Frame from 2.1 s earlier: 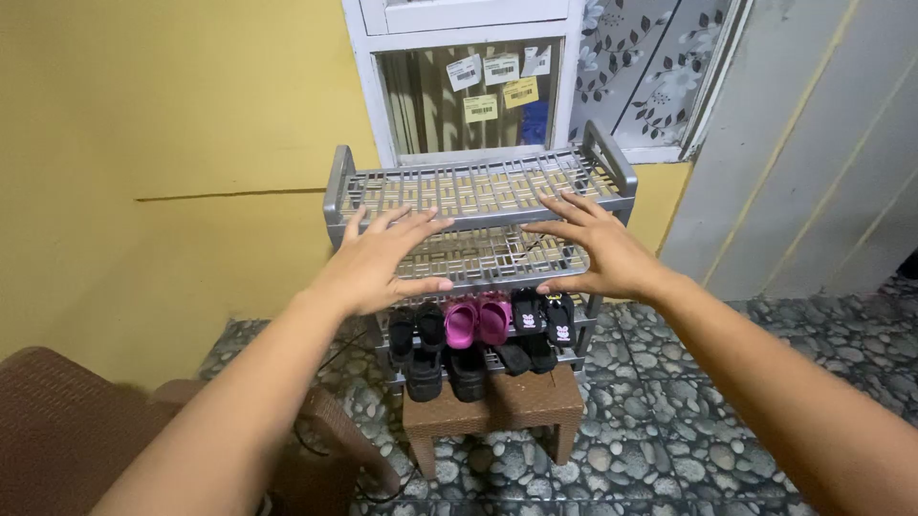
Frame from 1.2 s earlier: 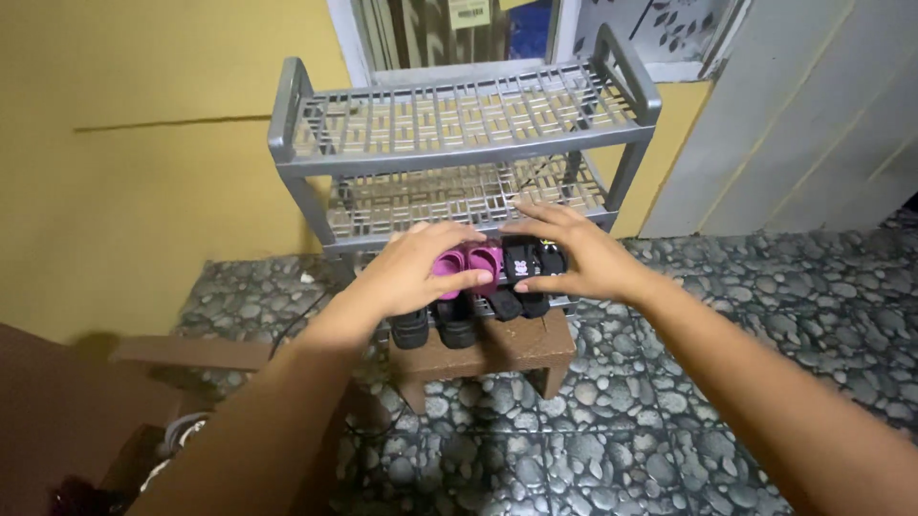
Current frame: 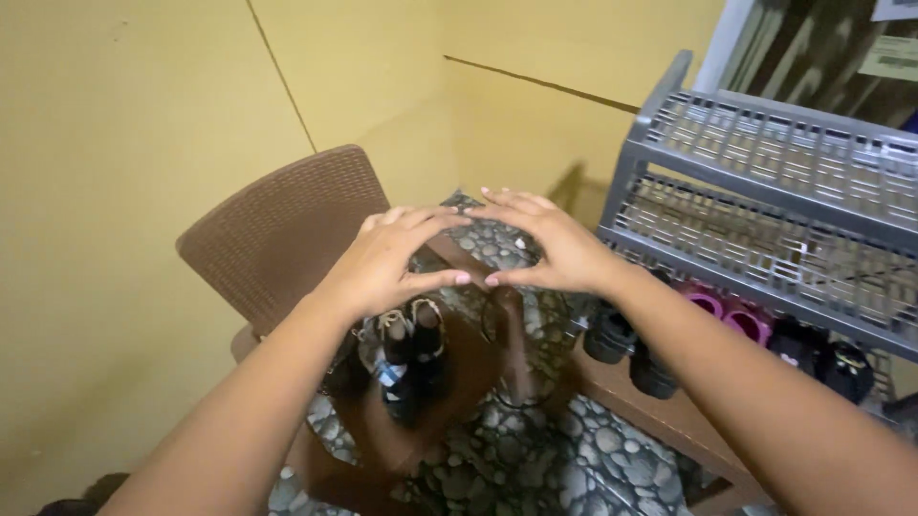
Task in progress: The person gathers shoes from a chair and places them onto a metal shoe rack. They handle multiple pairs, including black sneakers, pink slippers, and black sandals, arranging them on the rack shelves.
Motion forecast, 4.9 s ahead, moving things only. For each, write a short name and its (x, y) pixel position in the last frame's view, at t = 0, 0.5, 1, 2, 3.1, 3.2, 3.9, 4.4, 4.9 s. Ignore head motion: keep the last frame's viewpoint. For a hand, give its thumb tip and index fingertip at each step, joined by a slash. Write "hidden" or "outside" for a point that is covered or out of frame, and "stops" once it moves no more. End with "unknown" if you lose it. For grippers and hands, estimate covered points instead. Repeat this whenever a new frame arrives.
black shoe with cream bow: (427, 333) (427, 333) (427, 333) (427, 333) (425, 316) (422, 300) (501, 188) (625, 269) (657, 272)
left hand: (464, 281)/(461, 225) (397, 287)/(393, 238) (414, 301)/(404, 264) (427, 330)/(420, 313) (425, 331)/(418, 321) (414, 299)/(405, 291) (498, 145)/(488, 155) (627, 258)/(620, 263) (654, 274)/(643, 272)
right hand: (486, 289)/(474, 215) (416, 294)/(405, 232) (416, 310)/(398, 252) (425, 347)/(414, 306) (431, 349)/(424, 317) (427, 333)/(421, 299) (482, 241)/(495, 156) (603, 284)/(626, 243) (635, 283)/(657, 251)

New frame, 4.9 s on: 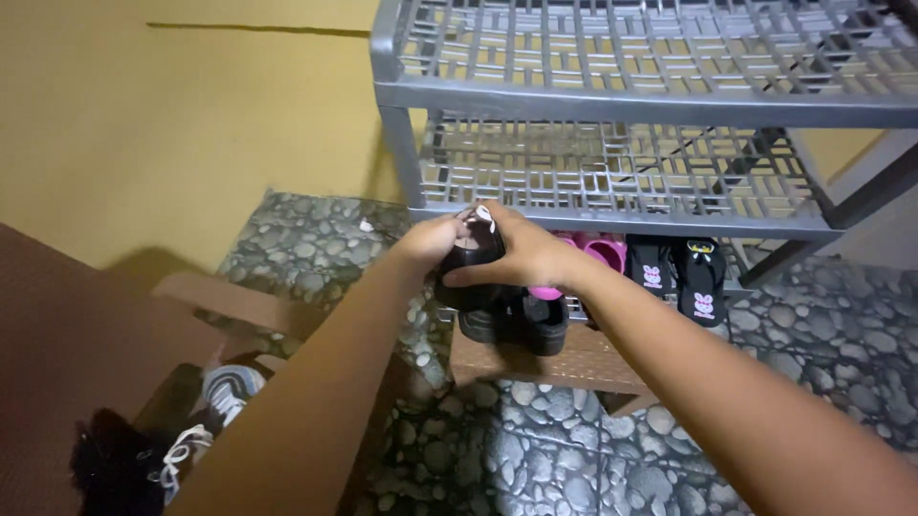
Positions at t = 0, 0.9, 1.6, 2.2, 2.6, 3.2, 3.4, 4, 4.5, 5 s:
black shoe with cream bow: (473, 255) (493, 247) (508, 204) (501, 215) (486, 259) (487, 263) (490, 263) (486, 249) (485, 253) (483, 192)
left hand: (480, 244)/(471, 240) (500, 217)/(491, 214) (502, 189)/(503, 156) (507, 197)/(505, 170) (498, 225)/(501, 239) (477, 256)/(492, 232) (488, 253)/(480, 233) (474, 235)/(476, 236) (476, 234)/(494, 237) (469, 183)/(478, 157)
right hand: (447, 291)/(465, 221) (464, 277)/(482, 211) (493, 257)/(508, 179) (486, 255)/(495, 181) (476, 265)/(497, 244) (480, 307)/(484, 237) (476, 301)/(490, 236) (463, 277)/(487, 230) (458, 266)/(485, 225) (464, 238)/(483, 160)

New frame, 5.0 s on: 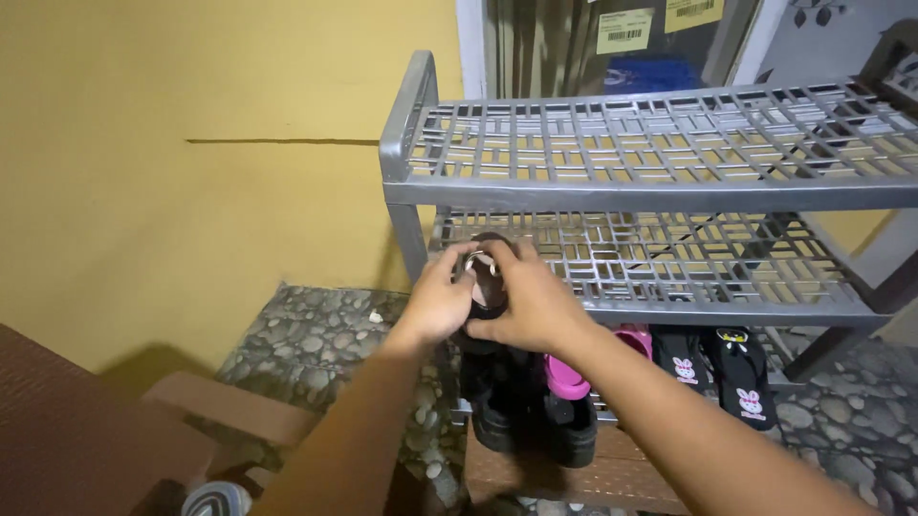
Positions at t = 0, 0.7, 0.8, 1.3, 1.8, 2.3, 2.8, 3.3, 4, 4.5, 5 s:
black shoe with cream bow: (486, 284) (473, 260) (473, 262) (471, 254) (470, 258) (468, 259) (500, 259) (486, 264) stops
pink clog: (567, 376) (567, 376) (567, 376) (567, 376) (567, 376) (567, 376) (567, 376) (567, 376) (575, 369) (572, 364) (578, 359)
left hand: (473, 273)/(481, 247) (463, 253)/(460, 237) (463, 253)/(461, 245) (468, 253)/(462, 251) (466, 255)/(460, 246) (465, 257)/(458, 248) (492, 238)/(461, 242) (570, 334)/(560, 335) (570, 356)/(536, 330) (548, 382)/(545, 341) (538, 361)/(537, 347)
right hand: (467, 333)/(486, 251) (461, 285)/(474, 242) (453, 280)/(469, 233) (462, 291)/(476, 268) (460, 285)/(473, 260) (458, 272)/(469, 261) (483, 310)/(518, 236) (579, 369)/(578, 342) (567, 365)/(577, 333) (586, 375)/(574, 325) (587, 368)/(602, 330)

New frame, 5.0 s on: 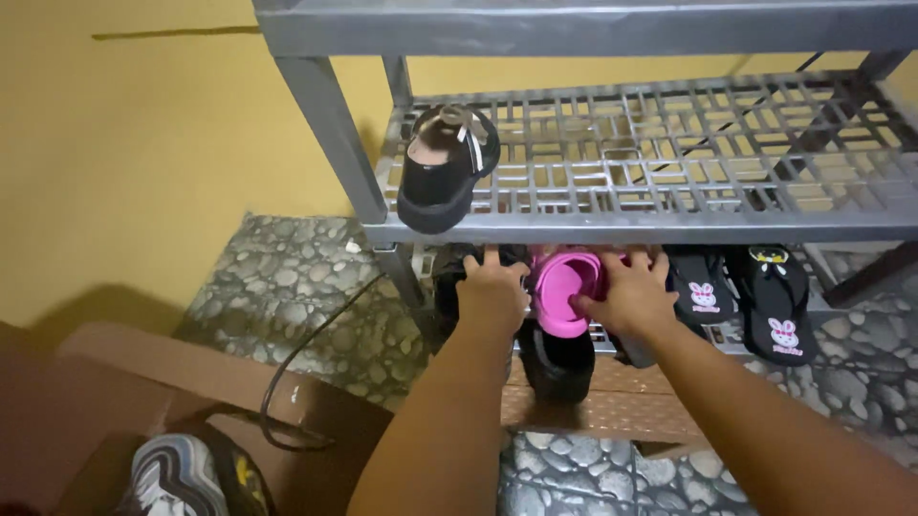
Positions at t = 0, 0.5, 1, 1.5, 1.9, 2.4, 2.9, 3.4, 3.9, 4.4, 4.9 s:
pink clog: (565, 290) (565, 290) (559, 297) (562, 301) (556, 303) (579, 312) (567, 294) (560, 295) stops
pink clog: (625, 280) (629, 295) (639, 296) (639, 296) (639, 296) (630, 312) (626, 305) (634, 307) (602, 296) stops
left hand: (520, 295)/(520, 280) (523, 308)/(522, 271) (515, 310)/(496, 300) (514, 313)/(491, 305) (520, 317)/(497, 303) (600, 332)/(594, 268) (581, 314)/(595, 312) (643, 308)/(633, 257) (713, 323)/(722, 274) (689, 318)/(711, 305) (714, 310)/(736, 291)
right hand: (577, 303)/(597, 257) (585, 306)/(605, 263) (531, 314)/(538, 270) (544, 321)/(550, 266) (547, 289)/(540, 276) (620, 299)/(636, 275) (651, 330)/(617, 270) (685, 290)/(701, 266) (733, 321)/(736, 269) (751, 330)/(772, 267) (747, 317)/(774, 295)

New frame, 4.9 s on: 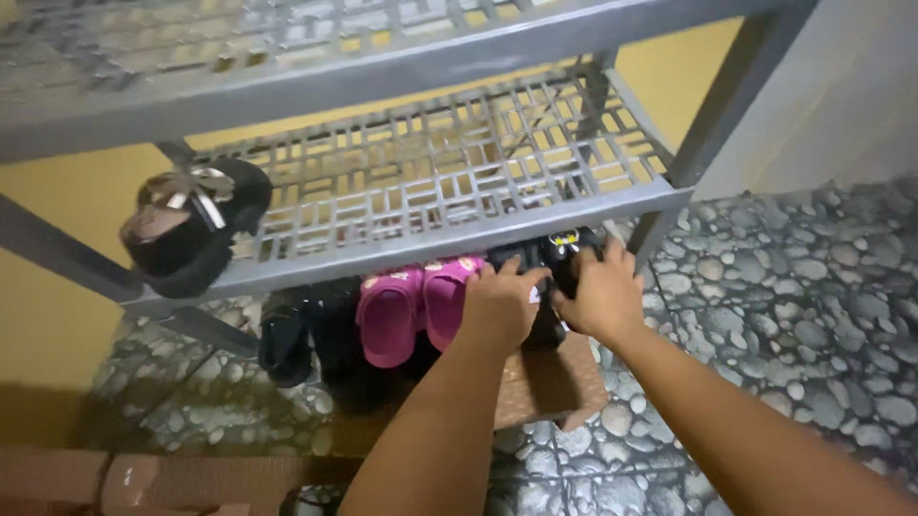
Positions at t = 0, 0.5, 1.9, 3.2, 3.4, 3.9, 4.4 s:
left hand: (530, 298)/(543, 276) (401, 313)/(384, 288) (333, 328)/(330, 316) (351, 353)/(342, 307) (374, 369)/(370, 342) (363, 343)/(366, 333) (401, 352)/(418, 287)
right hand: (559, 297)/(581, 270) (421, 327)/(429, 281) (331, 384)/(316, 320) (377, 352)/(382, 295) (385, 381)/(380, 309) (388, 380)/(376, 305) (460, 358)/(432, 269)

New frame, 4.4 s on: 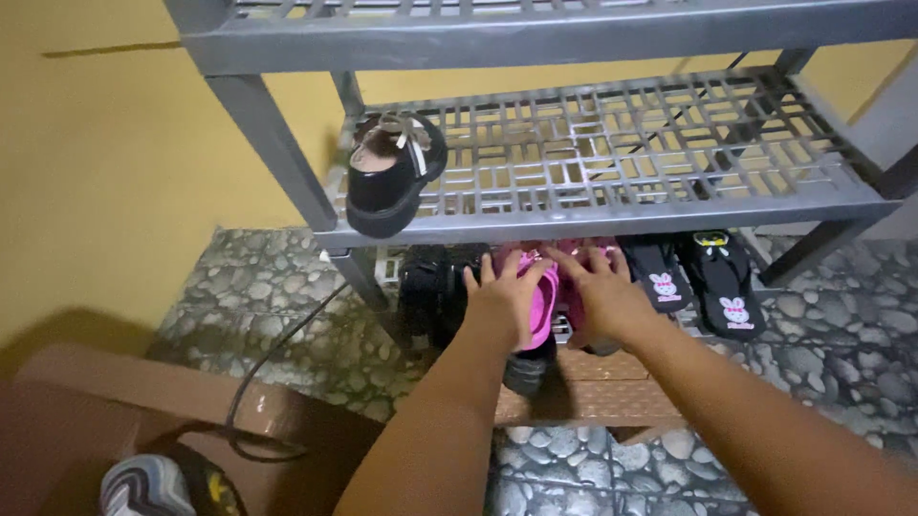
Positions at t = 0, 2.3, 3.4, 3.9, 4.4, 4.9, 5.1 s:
pink clog: (591, 291) (570, 292) (588, 300) (610, 311) (610, 311) hidden hidden
left hand: (521, 328)/(547, 267) (664, 291)/(645, 267) (541, 255)/(526, 267) (476, 294)/(473, 310) (171, 392)/(198, 367) outside outside
right hand: (575, 344)/(556, 253) (692, 292)/(693, 241) (553, 277)/(563, 256) (485, 317)/(468, 306) (193, 386)/(165, 367) outside outside

